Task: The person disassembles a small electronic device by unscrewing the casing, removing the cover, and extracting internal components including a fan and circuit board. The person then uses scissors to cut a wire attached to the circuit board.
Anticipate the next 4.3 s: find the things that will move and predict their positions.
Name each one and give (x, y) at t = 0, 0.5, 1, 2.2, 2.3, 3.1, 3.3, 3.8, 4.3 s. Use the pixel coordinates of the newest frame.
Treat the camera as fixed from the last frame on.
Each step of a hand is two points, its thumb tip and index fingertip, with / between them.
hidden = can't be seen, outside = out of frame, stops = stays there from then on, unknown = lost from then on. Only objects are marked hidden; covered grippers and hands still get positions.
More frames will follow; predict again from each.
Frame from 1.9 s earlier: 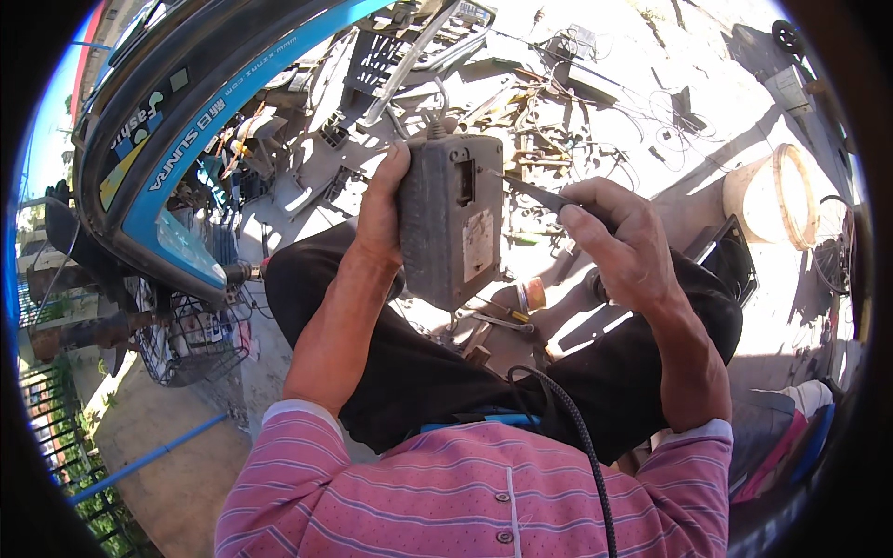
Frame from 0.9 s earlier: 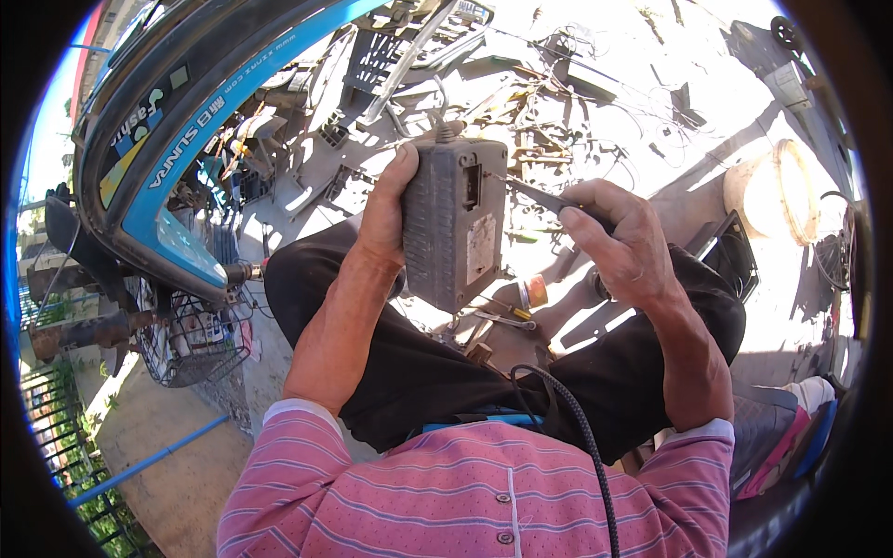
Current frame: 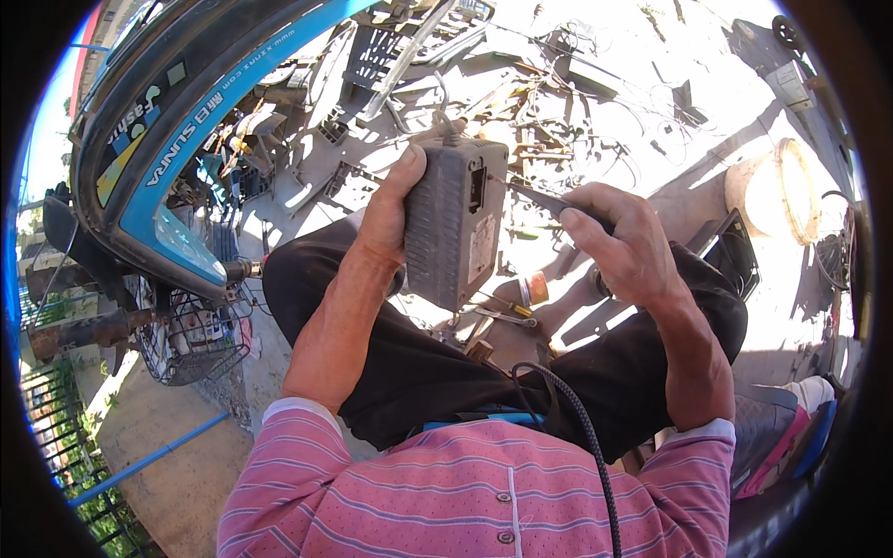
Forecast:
dark charger casing base with label: (477, 223) (474, 227) (474, 234) (480, 241) (480, 241) (480, 249) stops
dark ribbed charger casing cover: (433, 226) (437, 230) (443, 234) (452, 240) (452, 240) (454, 245) stops
small black screwdriver: (548, 202) (547, 205) (553, 208) (557, 216) (554, 215) (556, 219) (558, 223) (556, 221) (559, 230)
left hand: (418, 144)/(457, 131) (428, 153)/(457, 139) (447, 164)/(468, 144) (463, 171)/(482, 154) (463, 172)/(481, 156) (470, 184)/(481, 160) (473, 185)/(483, 159) (483, 193)/(485, 163) (480, 189)/(487, 166)
right hand: (568, 215)/(569, 217) (559, 215)/(565, 209) (559, 210)/(560, 210) (551, 220)/(555, 218) (552, 220)/(557, 210) (550, 221)/(557, 219) (547, 226)/(558, 234) (551, 222)/(556, 218) (551, 231)/(557, 231)

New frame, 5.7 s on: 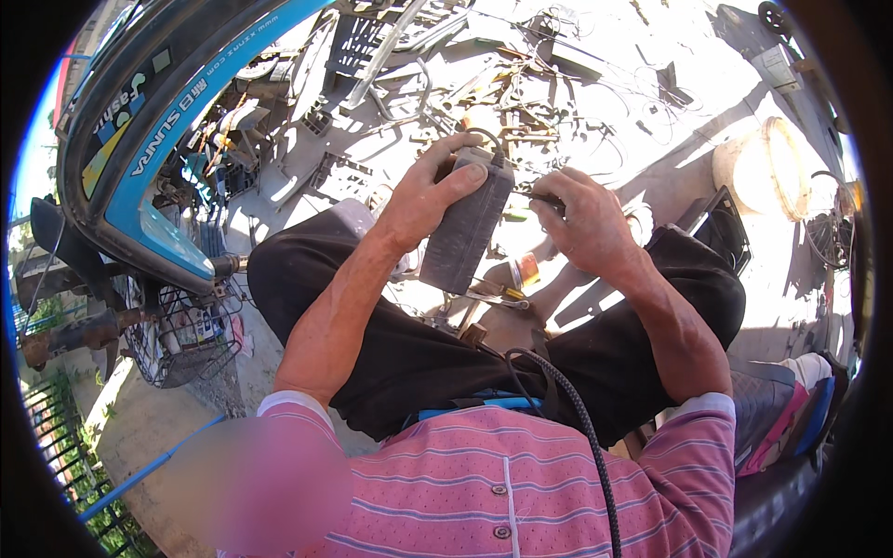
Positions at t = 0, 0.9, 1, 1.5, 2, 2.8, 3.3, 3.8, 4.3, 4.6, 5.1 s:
dark charger casing base with label: (481, 229) (486, 236) (486, 236) (484, 235) (486, 235) (454, 204) (444, 214) (464, 226) (507, 228) (505, 203) (482, 158)
dark ribbed charger casing cover: (456, 226) (460, 233) (460, 233) (458, 232) (459, 231) (424, 204) (417, 214) (435, 224) (481, 228) (471, 200) (459, 171)
small black screwdriver: (548, 199) (544, 194) (546, 194) (541, 206) (542, 202) (555, 193) (543, 232) (547, 177) (543, 176) (540, 176) (550, 180)
left hand: (478, 169)/(477, 145) (474, 168)/(485, 153) (474, 169)/(485, 154) (472, 166)/(485, 149) (475, 168)/(486, 151) (419, 132)/(434, 114) (411, 144)/(425, 126) (433, 153)/(446, 126) (484, 161)/(488, 137) (448, 122)/(482, 130) (429, 121)/(475, 133)
right hand: (538, 205)/(543, 200) (520, 196)/(531, 211) (519, 196)/(529, 203) (520, 202)/(527, 194) (520, 206)/(527, 194) (527, 201)/(536, 196) (533, 246)/(542, 242) (501, 192)/(517, 169) (492, 217)/(521, 158) (497, 197)/(527, 161) (504, 189)/(515, 184)

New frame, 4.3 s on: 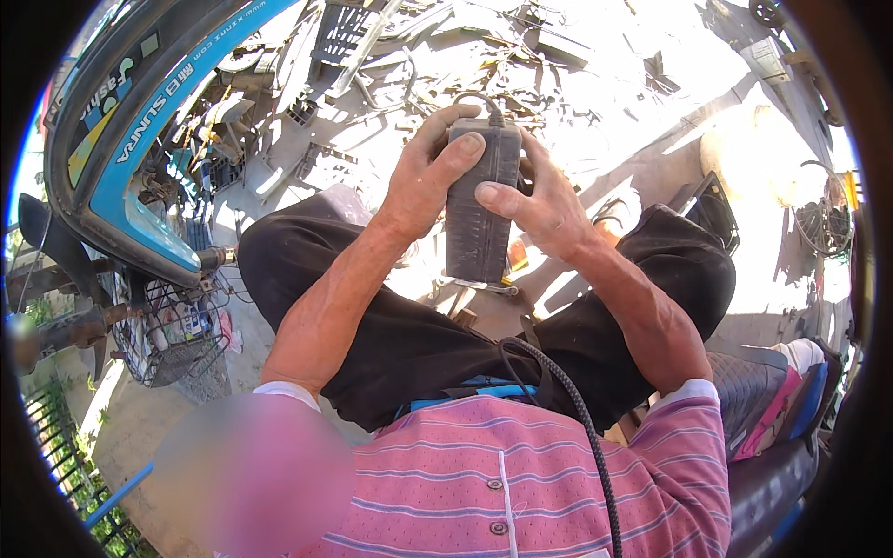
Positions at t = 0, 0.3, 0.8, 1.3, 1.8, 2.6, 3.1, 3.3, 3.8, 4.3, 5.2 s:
dark charger casing base with label: (497, 206) (494, 182) (470, 137) (442, 111) (452, 117) (449, 113) (449, 113) (449, 113) (449, 112) (454, 124) (439, 116)
dark ribbed charger casing cover: (470, 206) (459, 180) (448, 151) (430, 129) (441, 132) (438, 130) (438, 130) (438, 130) (438, 129) (443, 140) (422, 127)
small black screwdriver: (531, 155) (529, 155) (539, 159) (503, 155) (502, 155) (497, 150) (497, 151) (497, 151) (498, 152) (496, 159) (502, 182)
left hand: (473, 138)/(476, 117) (437, 101)/(470, 110) (417, 101)/(463, 114) (383, 92)/(438, 93) (397, 89)/(447, 102) (391, 90)/(449, 100) (391, 90)/(450, 100) (392, 89)/(451, 101) (394, 89)/(450, 100) (407, 91)/(446, 103) (406, 95)/(418, 97)
right hand: (482, 194)/(509, 139) (486, 173)/(515, 142) (493, 166)/(504, 164) (511, 165)/(500, 160) (509, 159)/(492, 143) (507, 153)/(489, 145) (509, 155)/(490, 146) (509, 156)/(492, 144) (508, 156)/(491, 146) (510, 163)/(495, 157) (501, 174)/(485, 170)

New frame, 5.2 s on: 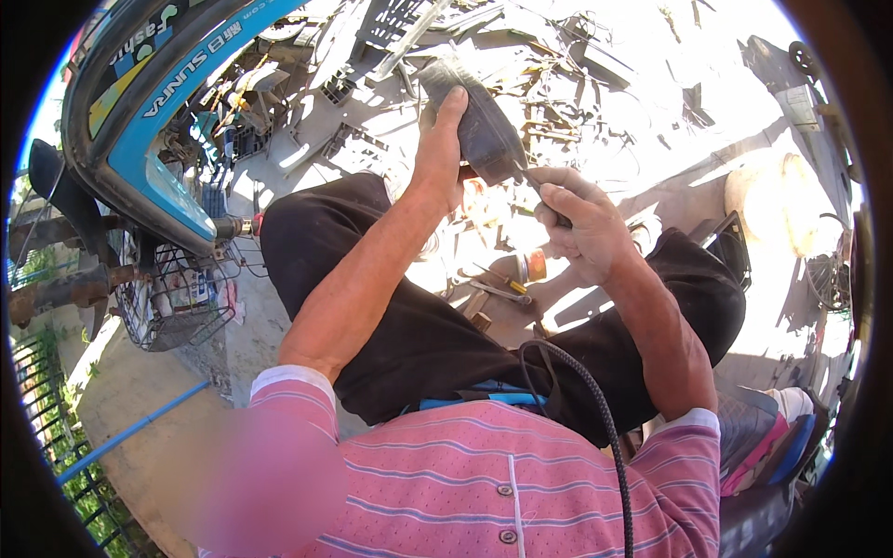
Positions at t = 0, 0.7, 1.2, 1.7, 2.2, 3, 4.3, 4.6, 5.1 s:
dark charger casing base with label: (488, 119) (517, 129) (559, 170) (580, 235) (578, 214) (534, 236) (537, 210) (535, 209) (528, 185)
dark ribbed charger casing cover: (469, 127) (484, 127) (526, 163) (551, 224) (540, 301) (575, 254) (576, 215) (574, 213) (569, 191)
small black screwdriver: (544, 197) (602, 166) (588, 163) hidden hidden (606, 302) (571, 357) (575, 346) (579, 321)
left hand: (460, 92)/(468, 96) (509, 148)/(448, 75) (538, 176)/(506, 114) (576, 224)/(552, 135) (508, 122)/(620, 154) (576, 245)/(531, 148) (555, 169)/(532, 148) (552, 167)/(529, 144) (553, 167)/(481, 113)
right hand: (545, 189)/(528, 181) (603, 176)/(594, 176) (551, 196)/(561, 138) (570, 259)/(572, 185) (647, 288)/(581, 279) (548, 315)/(605, 264) (576, 376)/(575, 338) (580, 361)/(580, 322) (578, 326)/(579, 289)

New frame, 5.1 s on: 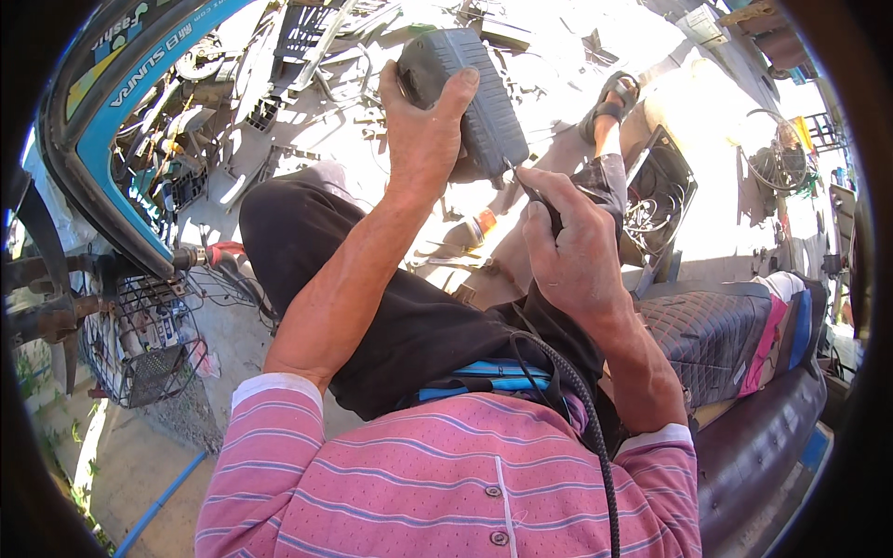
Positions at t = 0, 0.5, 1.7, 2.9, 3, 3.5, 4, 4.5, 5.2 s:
dark charger casing base with label: (453, 112) (453, 111) (434, 90) (505, 161) (503, 160) (503, 170) (465, 153) (461, 148) (463, 141)
dark ribbed charger casing cover: (490, 106) (487, 103) (473, 91) (543, 165) (548, 167) (552, 174) (555, 165) (568, 162) (581, 159)
small black screwdriver: (539, 201) (523, 189) (521, 173) hidden hidden hidden hidden hidden hidden
green circuit board with yellow transformer: hidden hidden hidden hidden hidden (530, 175) (492, 156) (486, 148) (483, 138)
small black cooling fan: hidden hidden hidden hidden hidden hidden (525, 228) (539, 227) (553, 206)
left hand: (469, 78)/(398, 72) (461, 72)/(402, 70) (470, 77)/(387, 66) (529, 133)/(480, 104) (527, 132)/(482, 103) (521, 141)/(485, 107) (460, 110)/(510, 120) (440, 99)/(501, 108) (428, 86)/(514, 99)
right hand: (539, 205)/(527, 172) (533, 203)/(515, 175) (516, 184)/(513, 143) (543, 168)/(513, 161) (555, 167)/(515, 159) (564, 184)/(519, 166) (579, 167)/(544, 158) (611, 166)/(571, 148) (640, 172)/(588, 156)

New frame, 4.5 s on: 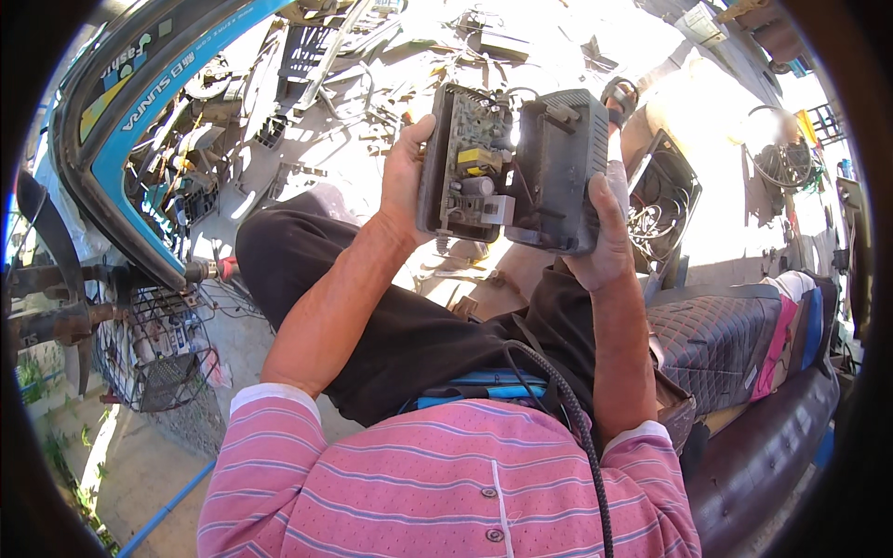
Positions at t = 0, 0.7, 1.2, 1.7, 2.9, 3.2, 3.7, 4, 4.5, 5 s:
dark charger casing base with label: (453, 163) (451, 157) (459, 160) (471, 174) (466, 174) (484, 199) (496, 225) (486, 236) (456, 235) (435, 246)
dark ribbed charger casing cover: (558, 172) (573, 168) (582, 172) (578, 171) (615, 166) (622, 152) (607, 124) (588, 103) (626, 121) (629, 132)
green circuit board with yellow transformer: (477, 162) (472, 153) (473, 156) (479, 167) (477, 174) (492, 199) (493, 217) (500, 171) (505, 186) (504, 184)
small black cooling fan: (532, 237) (547, 216) (552, 229) (558, 216) (579, 212) (588, 207) (576, 162) (552, 127) (604, 179) (606, 187)
left hand: (430, 116)/(491, 122) (416, 105)/(501, 112) (420, 106)/(496, 115) (452, 143)/(482, 150) (461, 152)/(464, 139) (474, 158)/(486, 154) (491, 175)/(499, 166) (482, 159)/(491, 145) (452, 197)/(448, 197) (470, 196)/(454, 181)
right hand: (600, 173)/(562, 157) (632, 177)/(580, 164) (638, 190)/(584, 158) (634, 182)/(572, 155) (664, 195)/(616, 155) (677, 185)/(618, 133) (684, 146)/(618, 109) (674, 116)/(619, 99) (696, 153)/(609, 93) (695, 162)/(608, 106)

